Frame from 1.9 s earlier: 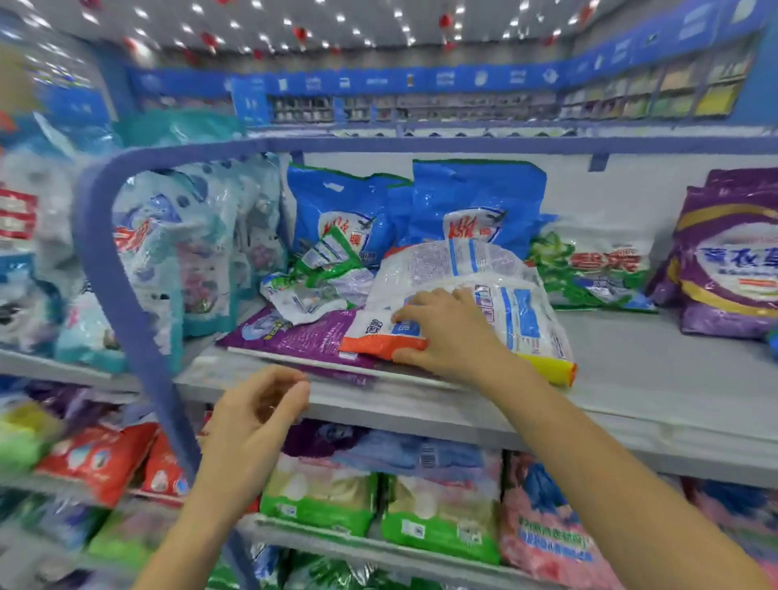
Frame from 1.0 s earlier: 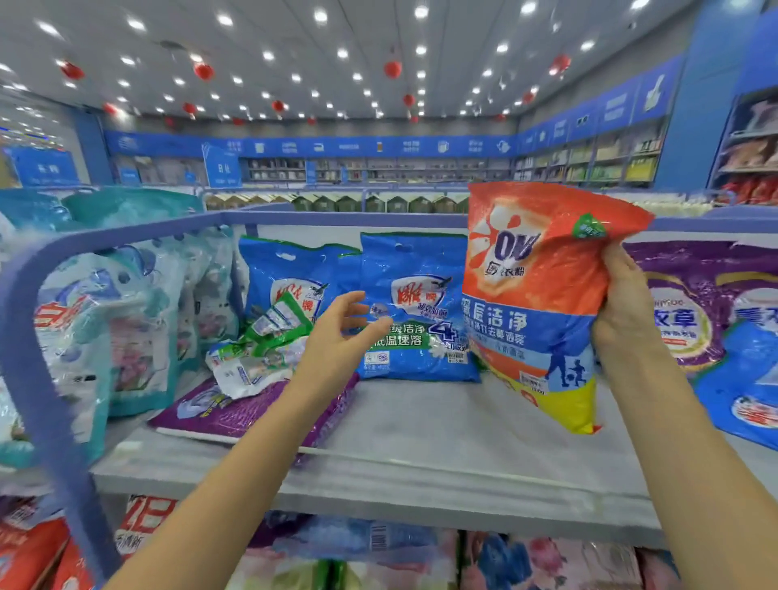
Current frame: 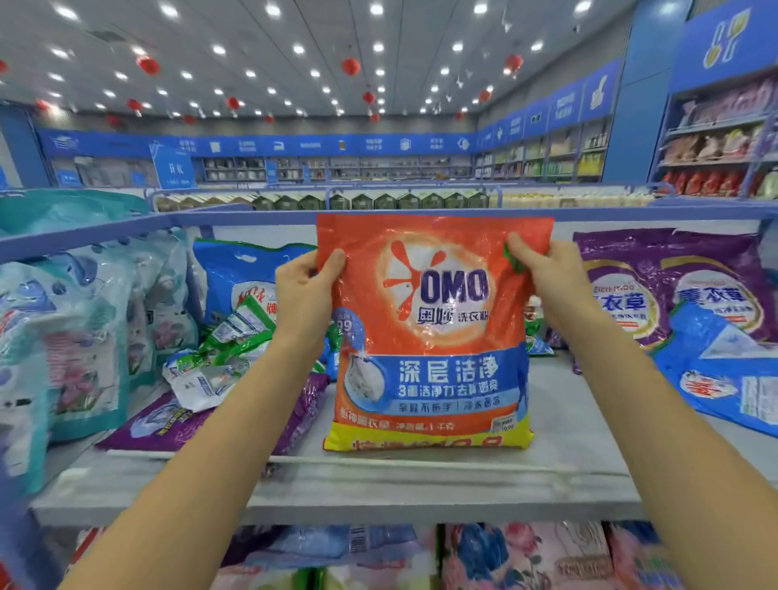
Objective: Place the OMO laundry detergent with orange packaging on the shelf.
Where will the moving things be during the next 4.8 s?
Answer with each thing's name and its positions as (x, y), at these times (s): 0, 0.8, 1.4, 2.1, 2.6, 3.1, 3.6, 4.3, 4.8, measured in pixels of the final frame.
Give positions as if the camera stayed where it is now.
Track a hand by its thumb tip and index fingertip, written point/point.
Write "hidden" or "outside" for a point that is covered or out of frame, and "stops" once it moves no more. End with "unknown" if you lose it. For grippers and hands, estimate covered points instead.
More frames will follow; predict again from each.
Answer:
orange OMO detergent bag: (432, 335) (410, 324) (410, 296) (140, 350) outside outside outside outside outside
left hand: (339, 247)/(353, 260) (373, 407)/(374, 365) (384, 383)/(364, 325) outside unknown
right hand: (502, 234)/(498, 246) (483, 229)/(471, 249) (460, 362)/(459, 337) (175, 446)/(170, 419) unknown

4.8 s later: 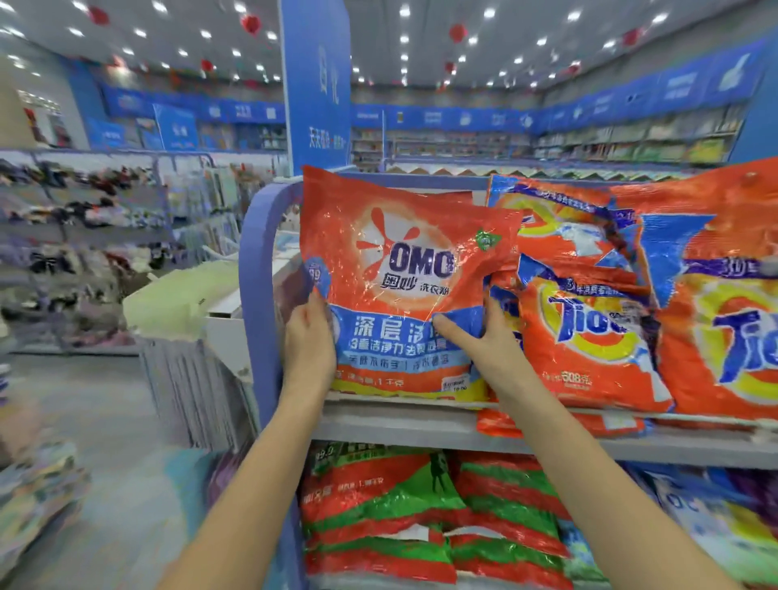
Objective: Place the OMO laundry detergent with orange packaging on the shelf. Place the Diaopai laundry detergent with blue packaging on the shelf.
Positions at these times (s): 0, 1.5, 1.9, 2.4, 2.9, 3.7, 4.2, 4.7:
orange OMO detergent bag: (401, 290) (391, 299) (387, 290) (395, 304) stops
blue Diaopai detergent bag: (672, 465) (672, 465) (672, 465) (672, 465) (672, 465) (730, 488) outside outside
left hand: (311, 286)/(336, 309) (379, 314)/(351, 276) (378, 314)/(351, 278) (545, 500)/(536, 482) (629, 540)/(580, 520) (620, 518)/(569, 485) (731, 515)/(710, 485) outside
right hand: (432, 314)/(457, 288) (403, 318)/(418, 274) (405, 326)/(419, 279) (684, 527)/(657, 512) (728, 510)/(734, 474) outside/(776, 485) outside outside

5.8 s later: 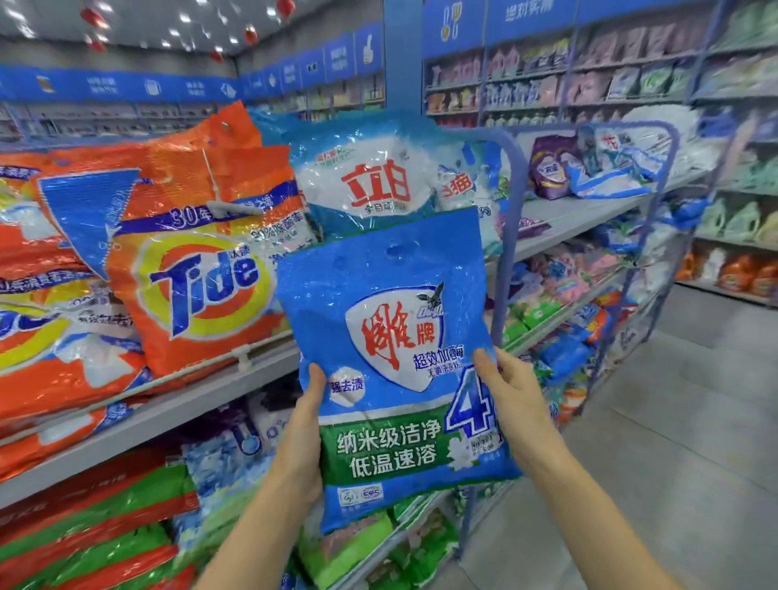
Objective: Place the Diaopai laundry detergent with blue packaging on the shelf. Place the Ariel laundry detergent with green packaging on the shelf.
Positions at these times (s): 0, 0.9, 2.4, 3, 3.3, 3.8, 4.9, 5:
blue Diaopai detergent bag: (395, 365) (679, 276) (538, 162) (522, 175) (525, 176) (551, 166) stops
green and white Ariel detergent bag: hidden (483, 206) (483, 206) (483, 206) (483, 206) (482, 203) (491, 173) (498, 168)
left hand: (326, 365)/(363, 366) (601, 258)/(614, 266) (513, 179)/(504, 186) (502, 191)/(489, 201) (504, 188)/(491, 198) (488, 191)/(496, 193) (504, 195)/(469, 188) (509, 189)/(470, 184)
right hand: (469, 343)/(449, 360) (741, 267)/(705, 266) (527, 179)/(524, 186) (512, 183)/(506, 189) (516, 184)/(513, 185) (513, 195)/(505, 193) (511, 123)/(516, 126) (522, 115)/(524, 116)

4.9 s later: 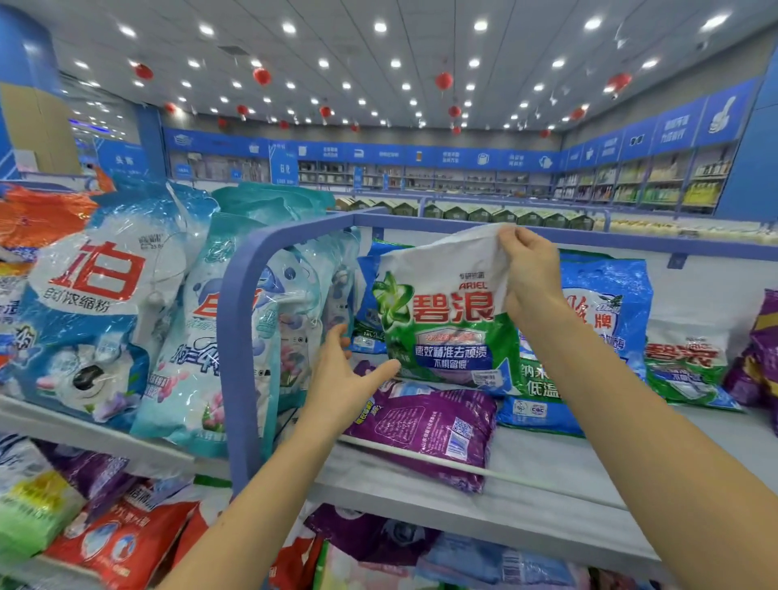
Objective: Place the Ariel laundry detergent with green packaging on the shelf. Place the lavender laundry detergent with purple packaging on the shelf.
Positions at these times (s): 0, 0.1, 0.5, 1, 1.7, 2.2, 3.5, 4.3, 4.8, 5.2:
green and white Ariel detergent bag: (447, 310) (465, 305) (592, 347) (625, 408) (606, 399) (666, 384) (691, 361) (713, 363) stops
purple lavender detergent bag: (425, 426) (425, 426) (425, 426) (425, 426) (425, 426) (425, 426) (425, 426) (425, 426) (403, 406) (391, 384)
left hand: (397, 358)/(349, 318) (421, 352)/(364, 313) (556, 360)/(548, 358) (597, 311)/(576, 335) (567, 292)/(550, 276) (657, 437)/(632, 399) (667, 331)/(622, 321) (461, 336)/(480, 338) (347, 362)/(366, 367) (353, 365)/(365, 361)
right hand: (501, 226)/(488, 235) (528, 214)/(515, 216) (733, 250)/(721, 248) (758, 328)/(741, 327) (668, 441)/(662, 416) (760, 433)/(723, 409) outside (557, 376)/(546, 374) (400, 435)/(424, 389) (424, 379)/(426, 368)

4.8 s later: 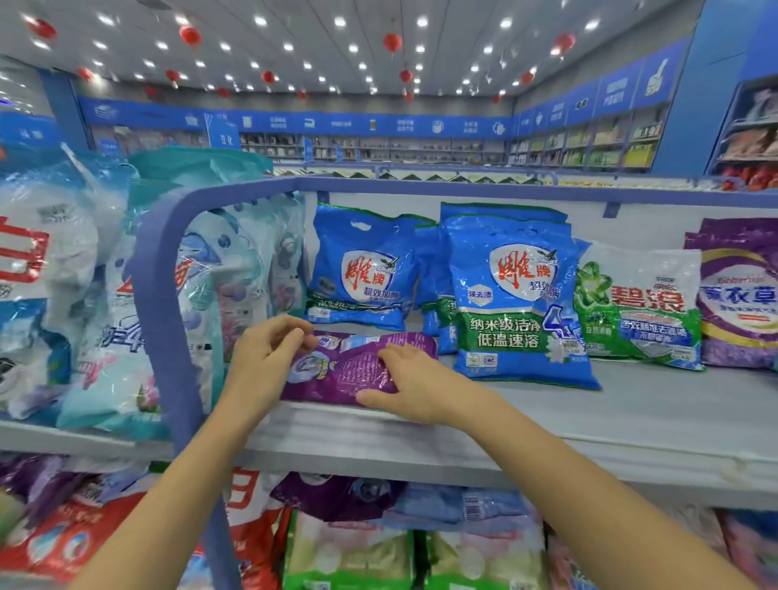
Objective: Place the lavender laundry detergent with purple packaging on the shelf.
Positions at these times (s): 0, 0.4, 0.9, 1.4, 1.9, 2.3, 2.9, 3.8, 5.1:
purple lavender detergent bag: (355, 367) (347, 348) (415, 284) (421, 306) (410, 317) (409, 313) (589, 281) (665, 272) (719, 316)
left hand: (295, 330)/(314, 333) (302, 332)/(314, 327) (361, 293)/(355, 290) (396, 295)/(381, 282) (379, 287)/(374, 298) (373, 275)/(372, 292) (585, 246)/(584, 261) (724, 274)/(707, 275) outside/(746, 257)
right hand: (355, 397)/(379, 351) (377, 341)/(379, 330) (469, 289)/(451, 309) (480, 266)/(466, 269) (470, 258)/(462, 291) (449, 301)/(440, 315) (681, 292)/(668, 295) outside outside

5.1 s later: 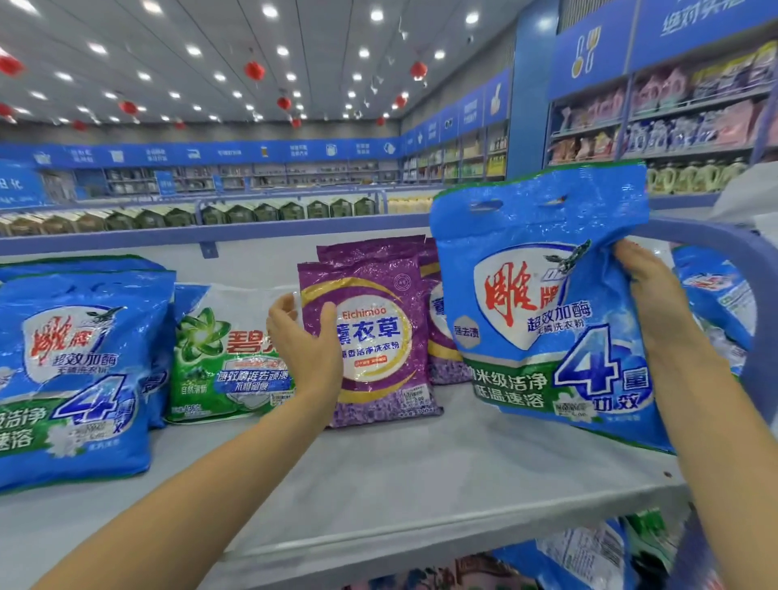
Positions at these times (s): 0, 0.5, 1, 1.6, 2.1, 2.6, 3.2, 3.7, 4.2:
purple lavender detergent bag: (368, 341) (384, 336) (400, 331) stops
blue Diaopai detergent bag: (553, 304) (378, 345) (325, 349) (159, 355) outside outside outside outside outside
left hand: (329, 298)/(300, 291) (332, 325)/(339, 322) (296, 314)/(293, 333) (132, 305)/(144, 338) outside outside outside outside outside
right hand: (599, 227)/(587, 243) (445, 262)/(426, 267) (427, 247)/(418, 247) (263, 351)/(280, 344) (124, 318)/(118, 337) outside (3, 331)/outside outside outside

